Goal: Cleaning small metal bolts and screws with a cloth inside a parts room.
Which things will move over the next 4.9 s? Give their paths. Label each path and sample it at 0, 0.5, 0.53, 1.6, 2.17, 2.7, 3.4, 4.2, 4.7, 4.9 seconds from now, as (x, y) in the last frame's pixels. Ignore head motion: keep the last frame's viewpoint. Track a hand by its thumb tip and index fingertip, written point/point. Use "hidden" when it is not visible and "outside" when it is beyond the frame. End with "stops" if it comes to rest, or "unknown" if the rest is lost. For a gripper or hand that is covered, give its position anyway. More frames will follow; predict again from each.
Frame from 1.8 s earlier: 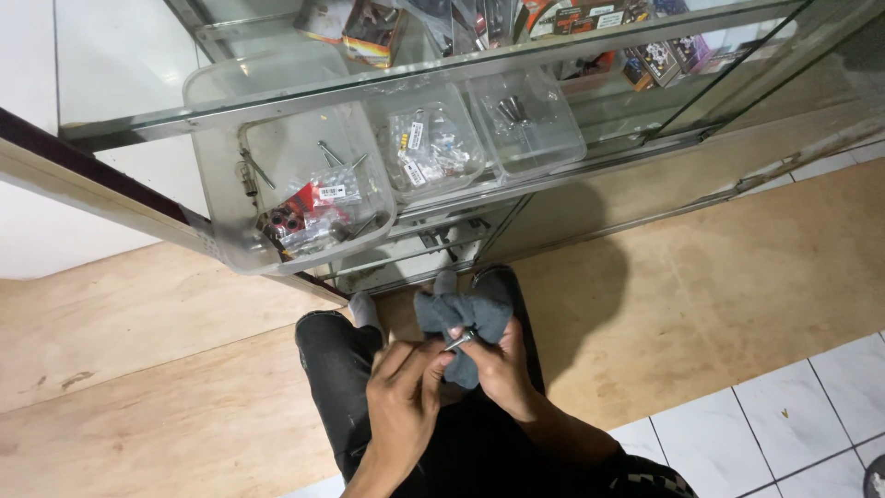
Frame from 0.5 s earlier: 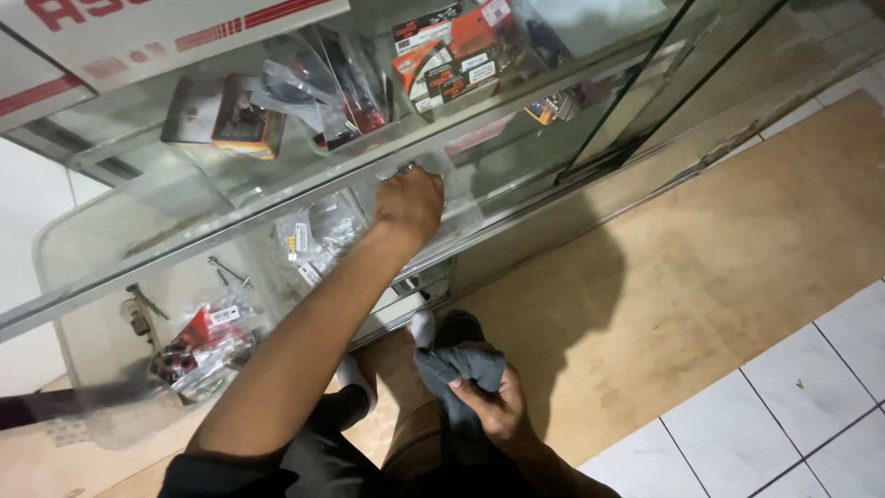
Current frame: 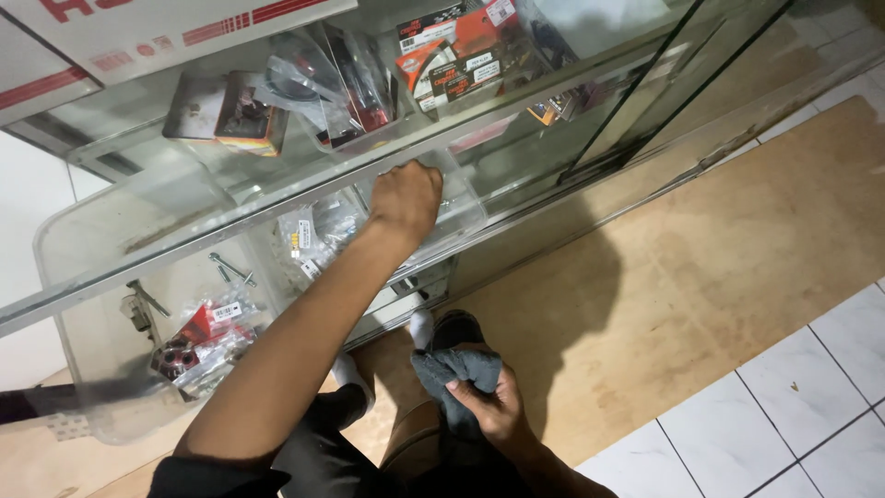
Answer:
grey cleaning cloth: (456, 372) (456, 388) (455, 391) (445, 405) (397, 449) (334, 483) (392, 468) (366, 475) (358, 479) (346, 496)
long silver bolt: (248, 278) (248, 278) (248, 278) (186, 351) outside outside outside outside outside outside
left hand: (420, 191)/(424, 190) (385, 312)/(386, 293) (360, 327)/(365, 310) (161, 358)/(150, 350) outside outside/(361, 491) outside outside outside outside
right hand: (452, 383)/(451, 365) (450, 387)/(446, 369) (447, 389)/(444, 370) (441, 403)/(445, 382) (393, 446)/(389, 418) (338, 497)/(349, 479) (400, 477)/(378, 439) outside/(336, 482) (349, 494)/(348, 468) outside/(332, 482)

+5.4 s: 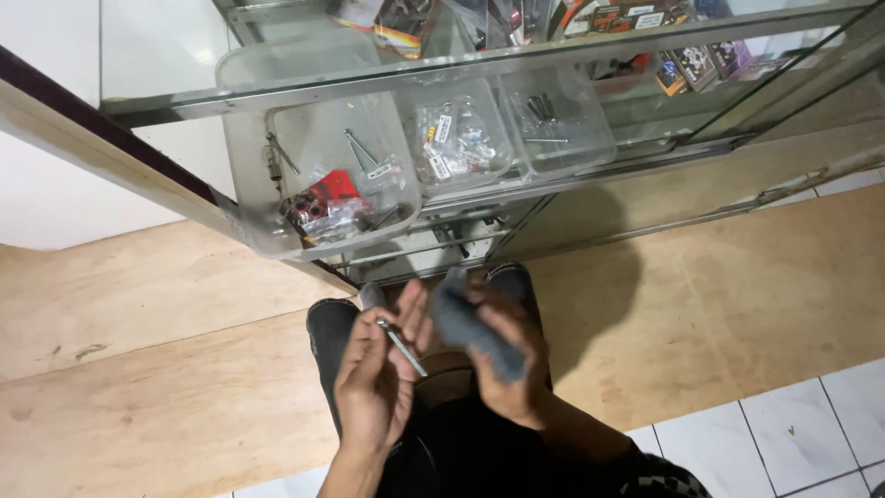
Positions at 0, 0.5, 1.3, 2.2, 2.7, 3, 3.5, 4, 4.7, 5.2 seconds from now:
grey cleaning cloth: (473, 329) (439, 397) (465, 356) (440, 381) (432, 381) (477, 345) (463, 358) (476, 362) (463, 369) (482, 347)
long silver bolt: (402, 347) (388, 339) (410, 354) (392, 319) (382, 321) (417, 324) hidden hidden hidden (424, 344)
left hand: (374, 327)/(390, 314) (372, 326)/(388, 321) (390, 331)/(413, 320) (365, 311)/(397, 287) (353, 312)/(395, 285) (403, 327)/(430, 327) (452, 355)/(450, 364) (451, 373)/(456, 361) (440, 358)/(433, 334) (403, 333)/(411, 327)
right hand: (471, 327)/(472, 303) (452, 404)/(432, 375) (466, 356)/(469, 331) (441, 381)/(439, 362) (441, 386)/(432, 362) (479, 355)/(478, 328) (465, 362)/(472, 343) (480, 358)/(462, 336) (463, 365)/(474, 347) (476, 345)/(485, 329)

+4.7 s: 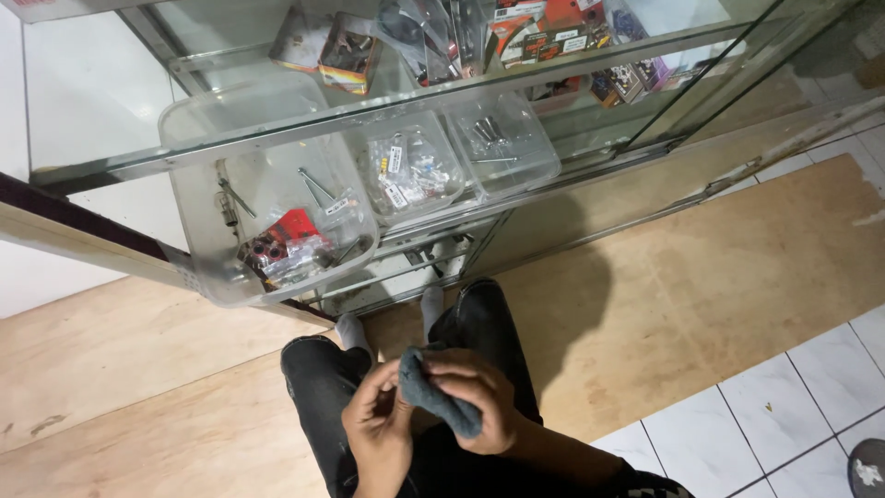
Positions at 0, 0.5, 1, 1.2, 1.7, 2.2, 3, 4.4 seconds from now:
grey cleaning cloth: (434, 396) (454, 370) (450, 383) (465, 365) (431, 371) (471, 331) (529, 308) (500, 332)
long silver bolt: hidden (397, 372) (368, 361) (387, 361) (393, 395) (424, 362) hidden (504, 165)
left hand: (415, 385)/(405, 361) (375, 363)/(383, 356) (349, 354)/(362, 350) (371, 356)/(379, 350) (418, 378)/(418, 362) (426, 361)/(428, 353) (493, 159)/(491, 161) (360, 243)/(356, 236)
right hand: (434, 390)/(443, 371) (448, 368)/(455, 352) (469, 405)/(453, 373) (467, 370)/(463, 346) (432, 380)/(434, 360) (469, 339)/(476, 320) (531, 309)/(533, 291) (507, 320)/(504, 308)

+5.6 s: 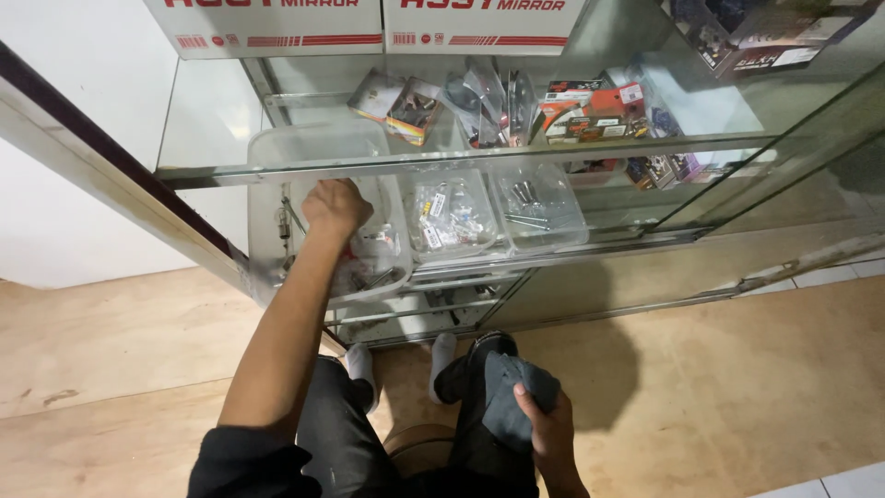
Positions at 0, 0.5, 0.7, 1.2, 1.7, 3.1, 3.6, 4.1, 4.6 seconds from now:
grey cleaning cloth: (516, 396) (511, 397) (503, 390) (454, 402) (498, 368) (458, 424) (487, 387) (464, 384) (456, 405)
long silver bolt: hidden hidden hidden (463, 426) (454, 400) (412, 386) (439, 392) (435, 404) (425, 420)
left hand: (355, 205)/(347, 200) (342, 207)/(342, 188) (354, 362)/(374, 336) (462, 437)/(461, 447) (447, 416)/(450, 403) (422, 404)/(421, 392) (415, 420)/(420, 407) (416, 427)/(421, 421) (422, 433)/(425, 424)
right hand: (519, 386)/(519, 382) (521, 389)/(525, 378) (510, 382)/(512, 372) (464, 403)/(465, 389) (521, 362)/(516, 350) (441, 430)/(453, 406) (467, 392)/(474, 373) (461, 387)/(469, 374) (446, 409)/(457, 397)

